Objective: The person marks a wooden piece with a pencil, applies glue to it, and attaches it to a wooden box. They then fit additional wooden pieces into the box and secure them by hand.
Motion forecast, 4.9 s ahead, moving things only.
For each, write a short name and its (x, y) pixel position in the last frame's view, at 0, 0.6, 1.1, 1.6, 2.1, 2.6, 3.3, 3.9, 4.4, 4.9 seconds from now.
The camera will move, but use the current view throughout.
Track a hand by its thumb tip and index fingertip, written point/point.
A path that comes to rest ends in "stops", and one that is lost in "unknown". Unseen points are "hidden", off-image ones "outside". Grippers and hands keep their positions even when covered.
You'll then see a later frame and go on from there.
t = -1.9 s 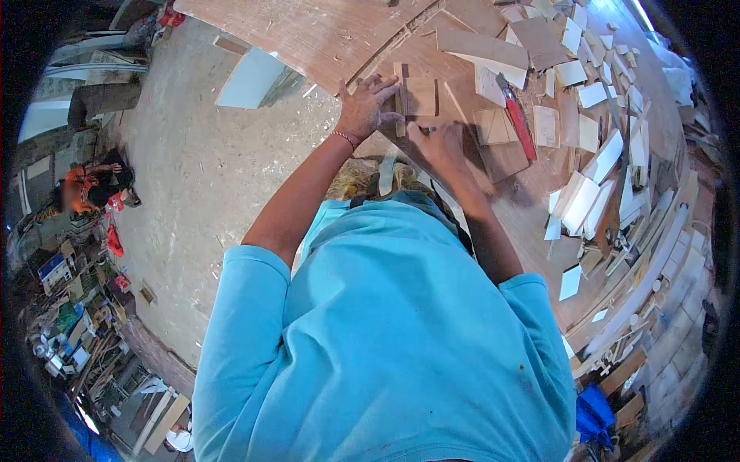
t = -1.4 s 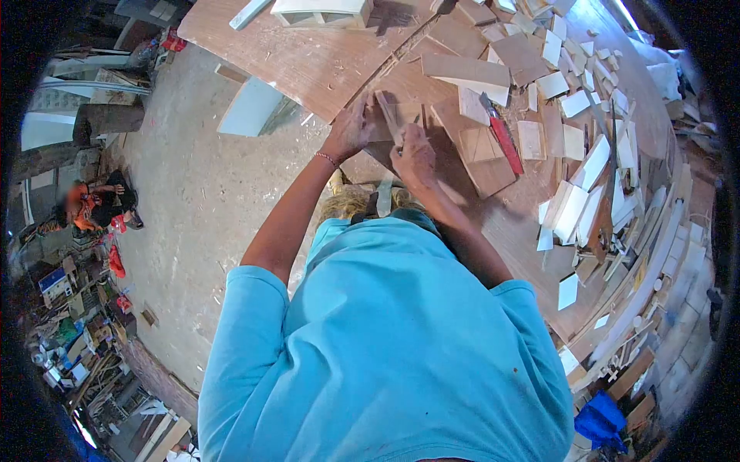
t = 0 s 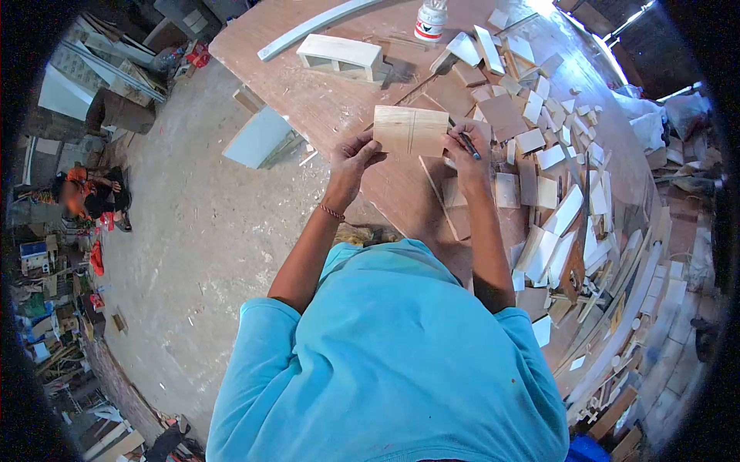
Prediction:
rectangular plywood piece with pencil lines: (410, 131) (435, 105) (436, 111) (439, 113) (431, 131) (391, 175) (383, 182) stops
black pencil: (466, 141) (496, 122) (496, 129) (500, 131) (491, 141) (444, 147) (408, 162) stops
left hand: (374, 140)/(381, 137) (387, 117)/(395, 110) (387, 124)/(396, 114) (388, 126)/(399, 117) (401, 129)/(406, 127) (366, 166)/(370, 165) (367, 180)/(354, 178) stops
right hand: (443, 138)/(453, 132) (476, 116)/(492, 114) (476, 123)/(491, 121) (479, 124)/(494, 123) (475, 135)/(487, 134) (437, 146)/(431, 147) (393, 161)/(395, 168) (393, 160)/(394, 166) (395, 158)/(396, 167) (398, 157)/(399, 159)

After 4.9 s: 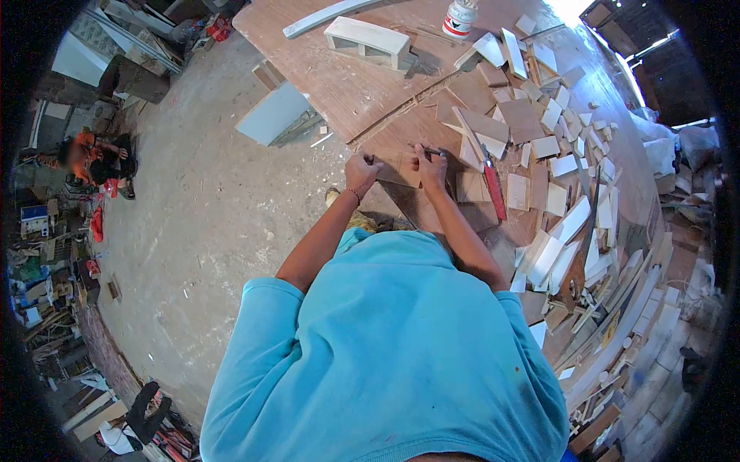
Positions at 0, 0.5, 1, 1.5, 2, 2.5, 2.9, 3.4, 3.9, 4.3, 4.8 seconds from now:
rectangular plywood piece with pencil lines: (398, 169) (407, 150) (437, 132) (456, 119) (406, 87) (359, 90) (350, 79) (343, 50) (347, 44) stops
black pencil: (429, 150) (447, 147) (483, 142) (499, 147) (464, 127) (416, 124) (417, 109) stops
left hand: (381, 165)/(370, 161) (382, 152)/(383, 150) (405, 128)/(411, 125) (428, 104)/(433, 106) (384, 83)/(382, 83) (336, 91)/(339, 89) (331, 79)/(334, 76) (322, 49)/(326, 47) (326, 40)/(328, 48) (326, 33)/(332, 36) (326, 32)/(328, 41)
right hand: (416, 146)/(417, 148) (433, 143)/(437, 135) (467, 132)/(474, 126) (486, 127)/(493, 123) (447, 106)/(451, 112) (422, 111)/(425, 100) (375, 88)/(378, 86) (361, 55)/(366, 56) stops

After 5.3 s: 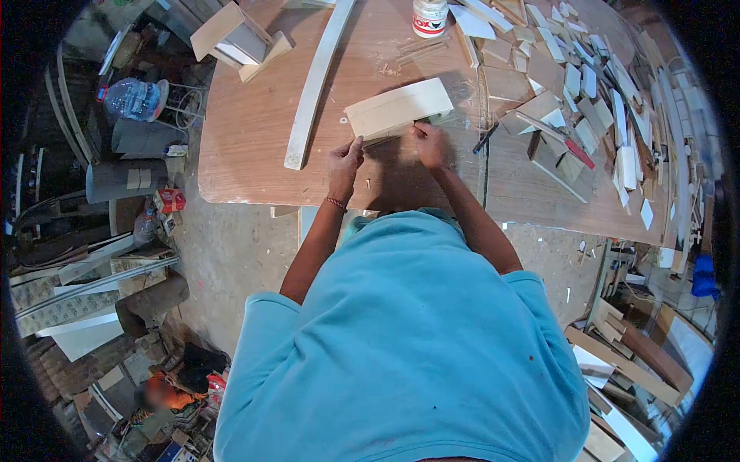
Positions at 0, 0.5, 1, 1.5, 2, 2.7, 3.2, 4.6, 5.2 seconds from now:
rectangular plywood piece with pencil lines: (388, 132) (388, 131) (386, 131) (386, 130) (386, 131) (387, 134) (387, 133) (395, 158) (394, 159)
left hand: (359, 138)/(365, 147) (359, 138)/(364, 143) (360, 138)/(362, 138) (358, 138)/(361, 137) (357, 137)/(361, 139) (357, 139)/(361, 142) (358, 139)/(362, 142) (343, 121)/(335, 118) (467, 143)/(465, 137)
right hand: (409, 130)/(413, 127) (411, 130)/(417, 133) (412, 130)/(418, 132) (413, 132)/(416, 132) (412, 135)/(414, 132) (410, 135)/(415, 133) (410, 137)/(415, 134) (422, 133)/(417, 131) (499, 138)/(504, 130)

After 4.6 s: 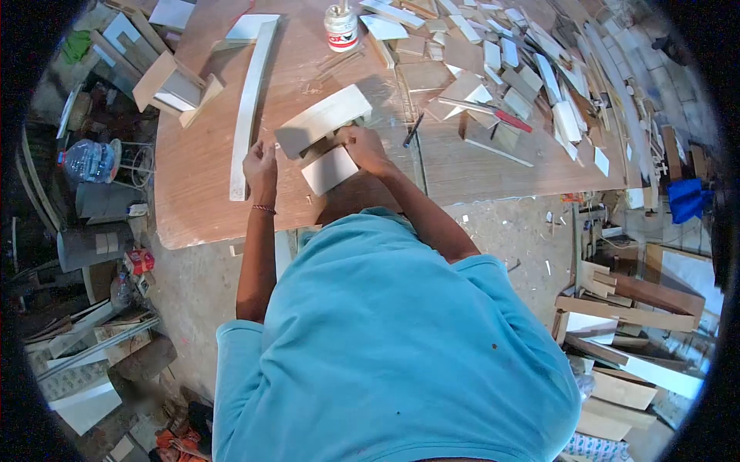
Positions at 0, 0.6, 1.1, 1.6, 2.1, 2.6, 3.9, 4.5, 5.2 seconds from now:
rectangular plywood piece with pencil lines: (330, 170) (328, 171) (328, 171) (328, 171) (328, 171) (324, 168) (316, 147) stops
square plywood piece with pale face: (481, 119) (481, 119) (480, 114) (408, 130) (385, 168) (353, 166) stops
left hand: (272, 143)/(265, 144) (391, 137)/(389, 132) (457, 131)/(454, 128) (330, 191)/(317, 190) (315, 197)/(304, 191) (318, 193)/(307, 185) (291, 159)/(287, 160) stops
right hand: (348, 139)/(343, 138) (420, 123)/(425, 115) (492, 114)/(494, 110) (417, 115)/(412, 117) (369, 151)/(374, 161) (346, 160)/(350, 155) (335, 134)/(339, 131) stops

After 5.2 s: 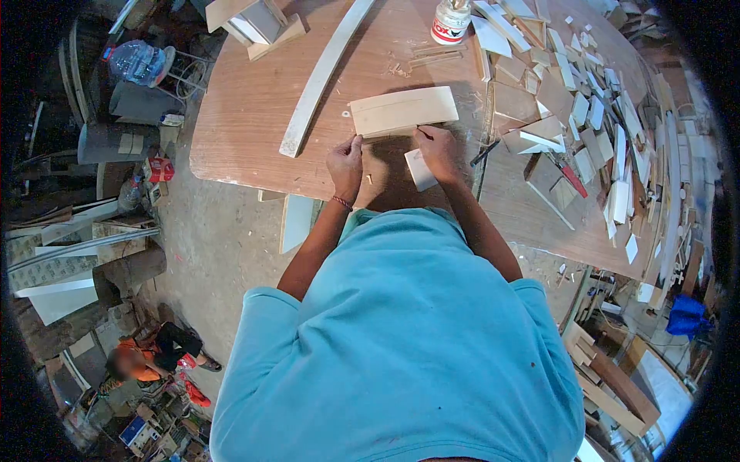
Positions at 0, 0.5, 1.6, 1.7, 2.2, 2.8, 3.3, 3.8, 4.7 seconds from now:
square plywood piece with pale face: (421, 169) (421, 169) (421, 169) (421, 169) (421, 169) (457, 205) (450, 147) (445, 173) (452, 135)
left hand: (359, 138)/(358, 138) (358, 137)/(356, 137) (362, 135)/(374, 115) (371, 137)/(392, 127) (383, 142)/(391, 134) (395, 131)/(391, 127) stops
right hand: (417, 130)/(419, 132) (416, 130)/(418, 132) (417, 131)/(419, 130) (417, 132)/(419, 132) (420, 132)/(424, 133) (461, 204)/(455, 190) (456, 142)/(457, 135) (452, 186)/(452, 166) (465, 132)/(465, 125)

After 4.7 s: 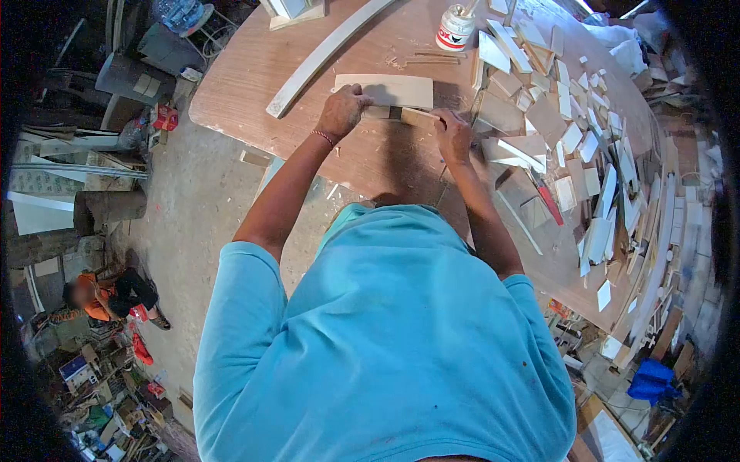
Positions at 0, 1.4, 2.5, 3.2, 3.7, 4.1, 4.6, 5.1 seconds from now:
rectangular plywood piece with pencil lines: (365, 112) (365, 111) (366, 111) (371, 109) (374, 109) (371, 108) (373, 107) (377, 128)
square plywood piece with pale face: (421, 118) (414, 115) (409, 114) (413, 120) (441, 137) (436, 139) (443, 140) (456, 139)
left hand: (364, 104)/(369, 103) (367, 104)/(371, 102) (369, 105)/(371, 102) (371, 106)/(375, 102) (372, 108)/(374, 102) (369, 109)/(372, 102) (368, 106)/(370, 101) (466, 130)/(469, 119)
right hand: (436, 120)/(437, 113) (435, 112)/(437, 113) (425, 115)/(432, 115) (425, 126)/(435, 125) (458, 143)/(465, 139) (425, 131)/(433, 128) (424, 147)/(430, 148) (529, 173)/(530, 173)

